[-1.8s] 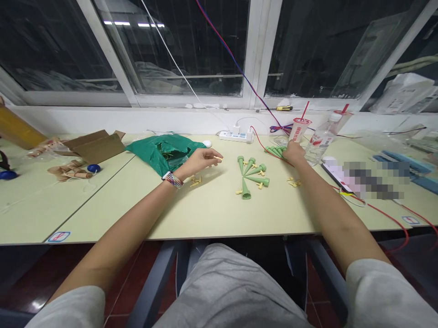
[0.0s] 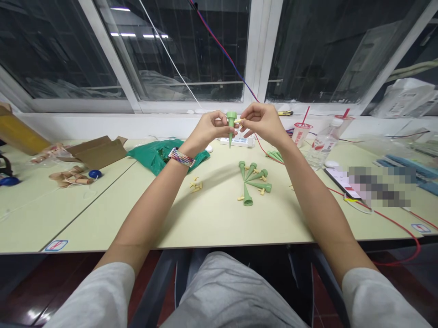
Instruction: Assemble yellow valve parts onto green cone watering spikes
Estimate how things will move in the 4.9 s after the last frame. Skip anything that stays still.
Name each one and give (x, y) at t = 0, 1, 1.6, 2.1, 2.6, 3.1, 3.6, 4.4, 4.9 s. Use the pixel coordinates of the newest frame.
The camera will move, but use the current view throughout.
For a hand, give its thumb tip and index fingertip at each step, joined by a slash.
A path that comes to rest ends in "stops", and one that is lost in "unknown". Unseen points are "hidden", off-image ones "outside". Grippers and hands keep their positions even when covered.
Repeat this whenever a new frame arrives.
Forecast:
green cone watering spike: (231, 124) (231, 139) (232, 147) (232, 148) (234, 149) (235, 149) (237, 150) (233, 148) (233, 146)
yellow valve body: (238, 122) (236, 136) (237, 143) stops
left hand: (237, 130)/(227, 123) (241, 146)/(233, 137) (242, 154)/(234, 150) (242, 153)/(234, 150) (236, 150)/(232, 144) (239, 152)/(234, 145) stops
right hand: (236, 125)/(243, 118) (234, 141)/(240, 133) (237, 148)/(240, 144) (237, 147)/(238, 145) (236, 149)/(241, 143) (235, 152)/(240, 144) (236, 154)/(240, 146) (296, 184)/(292, 183) (249, 148)/(250, 148)

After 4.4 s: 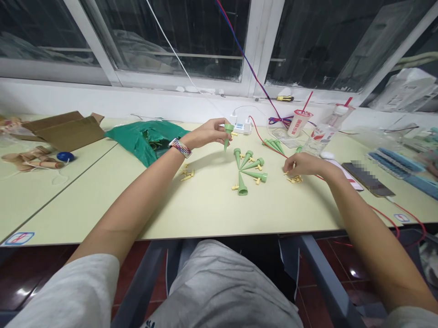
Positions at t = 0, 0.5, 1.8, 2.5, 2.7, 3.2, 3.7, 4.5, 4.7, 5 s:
green cone watering spike: (228, 134) (228, 131) (235, 137) (235, 139) (234, 139) (236, 140) (237, 141) (238, 141) (239, 141) (242, 140)
yellow valve body: (234, 134) (235, 130) (240, 139) (239, 143) (240, 145) (240, 145) hidden hidden hidden hidden
yellow valve screw: hidden (243, 132) (244, 138) (244, 143) (244, 143) (244, 144) hidden hidden hidden hidden
left hand: (233, 139)/(231, 132) (235, 137)/(232, 130) (242, 143)/(239, 136) (243, 145)/(239, 138) (243, 145)/(240, 139) (243, 146)/(239, 140) (244, 146)/(241, 141) (245, 145)/(243, 141) (246, 145)/(244, 141) (249, 142)/(244, 140)
right hand: (290, 175)/(286, 174) (246, 135)/(247, 135) (243, 140)/(244, 141) (247, 138)/(244, 148) (242, 142)/(245, 145) (242, 143)/(245, 150) (246, 138)/(248, 152) (244, 137)/(248, 150) (245, 134)/(249, 149) (248, 135)/(252, 146)

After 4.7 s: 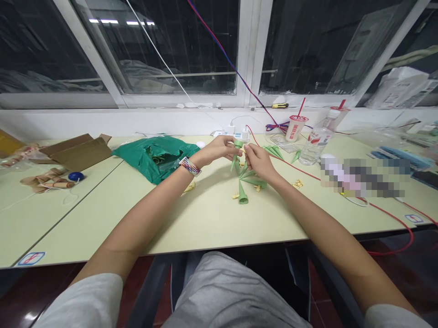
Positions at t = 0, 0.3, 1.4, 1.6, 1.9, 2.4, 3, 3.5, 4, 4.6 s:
green cone watering spike: (237, 150) (240, 149) (243, 145) (243, 144) (236, 147) (228, 185) (227, 187) stops
left hand: (244, 154)/(242, 149) (246, 151)/(242, 149) (243, 141)/(243, 146) (246, 138)/(244, 144) (238, 145)/(236, 147) (229, 187)/(225, 189) (229, 189)/(225, 189) (228, 190)/(227, 188) (228, 192)/(225, 191) (228, 193)/(224, 191)
right hand: (242, 143)/(247, 157) (244, 144)/(250, 155) (247, 140)/(248, 152) (244, 144)/(246, 154) (243, 147)/(244, 153) (262, 154)/(259, 158) stops

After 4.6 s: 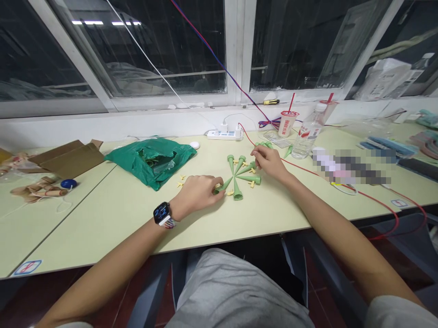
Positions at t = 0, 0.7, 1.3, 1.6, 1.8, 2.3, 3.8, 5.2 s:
left hand: (223, 191)/(219, 189) (223, 190)/(219, 188) (215, 175)/(214, 177) (214, 173)/(212, 176) (213, 172)/(211, 175) (226, 194)/(230, 186) (233, 197)/(231, 191) (233, 197)/(230, 190)
right hand: (254, 153)/(253, 157) (255, 154)/(252, 158) (278, 149)/(278, 148) (275, 150)/(276, 149) stops

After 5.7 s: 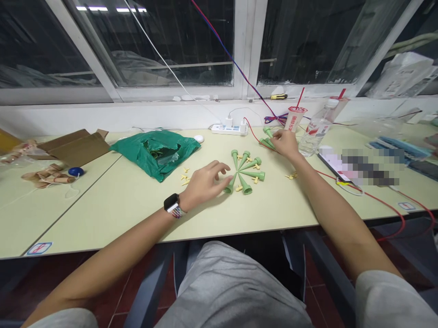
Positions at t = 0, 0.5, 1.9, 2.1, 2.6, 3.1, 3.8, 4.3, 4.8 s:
green cone watering spike: (269, 134) (210, 146) (180, 152) (179, 153) (196, 163) (196, 170) (195, 173) (196, 172) (200, 163)
yellow valve body: hidden hidden (204, 170) (205, 167) (202, 159) (200, 168) (198, 170) (198, 169) (204, 160)
left hand: (232, 177)/(230, 172) (207, 144)/(205, 142) (181, 145)/(184, 139) (179, 144)/(186, 142) (198, 146)/(204, 156) (199, 156)/(201, 165) (191, 146)/(203, 164) (188, 148)/(206, 161) (199, 148)/(204, 153)
right hand: (273, 140)/(271, 138) (216, 155)/(216, 152) (210, 172)/(205, 170) (211, 168)/(205, 166) (208, 160)/(201, 161) (205, 168)/(199, 169) (196, 171)/(202, 170) (193, 172)/(201, 170) (200, 162)/(207, 161)

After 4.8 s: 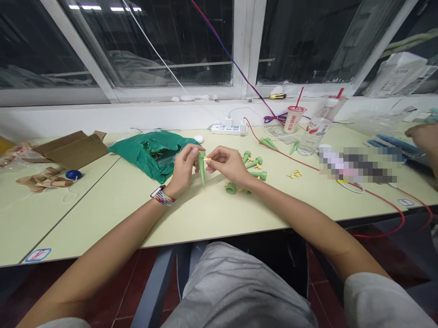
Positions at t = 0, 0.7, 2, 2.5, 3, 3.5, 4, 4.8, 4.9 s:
green cone watering spike: (202, 164) (206, 160) (208, 163) (209, 165) (211, 166) (214, 167) stops
yellow valve body: (207, 160) (211, 157) (213, 160) (214, 162) (216, 164) (218, 165) (220, 166) stops
left hand: (201, 148)/(206, 153) (211, 159)/(209, 150) (215, 162)/(210, 155) (216, 164)/(212, 158) (218, 165)/(214, 159) (221, 167)/(217, 162) (223, 169)/(216, 160) stops
right hand: (202, 162)/(209, 162) (280, 166)/(278, 167) (226, 163)/(225, 162) (225, 163)/(225, 163) (223, 162)/(224, 164) (221, 166)/(221, 167) (220, 158)/(225, 171) (222, 163)/(227, 170) (224, 161)/(229, 172)

